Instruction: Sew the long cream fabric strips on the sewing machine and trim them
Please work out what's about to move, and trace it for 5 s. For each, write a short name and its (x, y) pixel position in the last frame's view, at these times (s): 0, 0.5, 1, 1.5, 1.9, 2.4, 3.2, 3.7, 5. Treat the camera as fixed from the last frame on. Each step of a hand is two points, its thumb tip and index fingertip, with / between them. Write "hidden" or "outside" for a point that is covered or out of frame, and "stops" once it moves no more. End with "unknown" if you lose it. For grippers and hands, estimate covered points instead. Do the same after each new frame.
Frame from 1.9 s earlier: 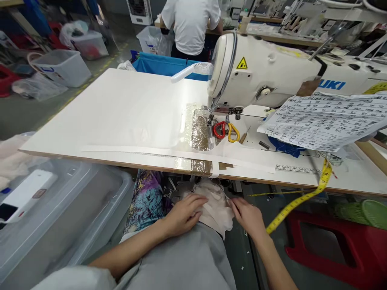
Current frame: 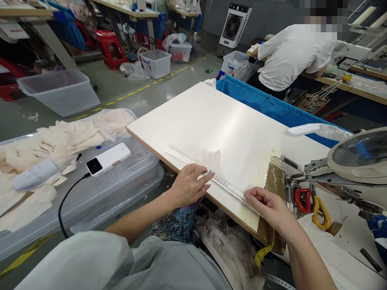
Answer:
yellow and white measuring tape: (262, 255) (265, 255) (271, 255) (281, 259) (278, 258) (289, 263) (288, 263) outside outside
long cream fabric strip: (237, 188) (239, 187) (245, 190) (245, 189) (244, 196) (255, 202) (250, 199) (245, 197) (267, 211)
left hand: (208, 185)/(214, 174) (208, 183)/(212, 175) (209, 180)/(213, 174) (209, 179)/(214, 175) (239, 210)/(254, 198) (242, 210)/(252, 200) (276, 240)/(288, 221) (273, 236)/(286, 223) (229, 204)/(241, 181)
right hand: (243, 193)/(244, 202) (243, 192)/(243, 201) (243, 192)/(246, 201) (245, 194)/(246, 200) (244, 193)/(245, 197) (272, 214)/(270, 219) (272, 215)/(272, 215) (312, 245)/(306, 247) outside

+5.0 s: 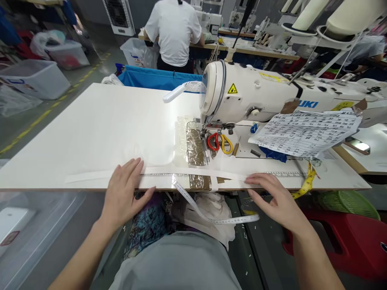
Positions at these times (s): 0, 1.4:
long cream fabric strip: (178, 171) (139, 215)
left hand: (156, 186)/(151, 162) (208, 222)/(209, 233)
right hand: (248, 189)/(245, 185) (211, 244)/(209, 244)

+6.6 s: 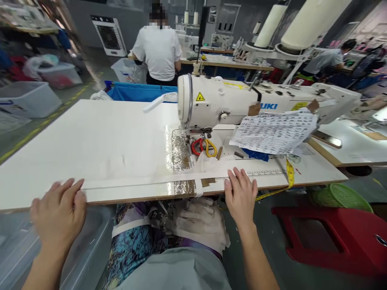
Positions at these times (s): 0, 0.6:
left hand: (87, 191)/(86, 177) (117, 200)/(117, 182)
right hand: (227, 181)/(227, 171) (218, 190)/(221, 175)

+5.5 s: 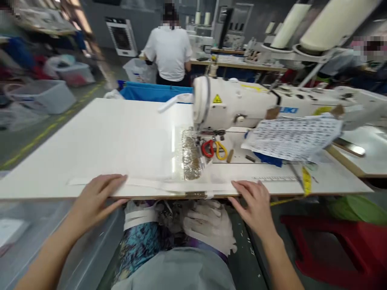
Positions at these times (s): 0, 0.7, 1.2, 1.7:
long cream fabric strip: (172, 186) (155, 143) (158, 142) (158, 142)
left hand: (122, 195)/(127, 177) (87, 150)/(93, 139) (178, 246)/(186, 240) (185, 256)/(192, 252)
right hand: (232, 195)/(232, 183) (194, 167)/(187, 157) unknown

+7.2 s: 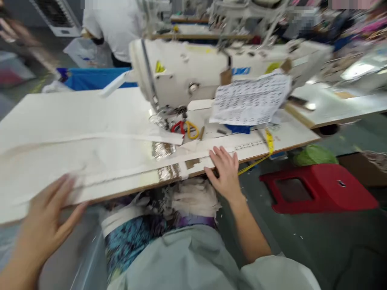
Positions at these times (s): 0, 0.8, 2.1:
long cream fabric strip: (148, 167) (116, 214) hidden
long cream fabric strip: hidden (190, 209) (134, 221)
right hand: (207, 167)/(208, 153) (198, 209)/(201, 211) (200, 217)/(211, 221)

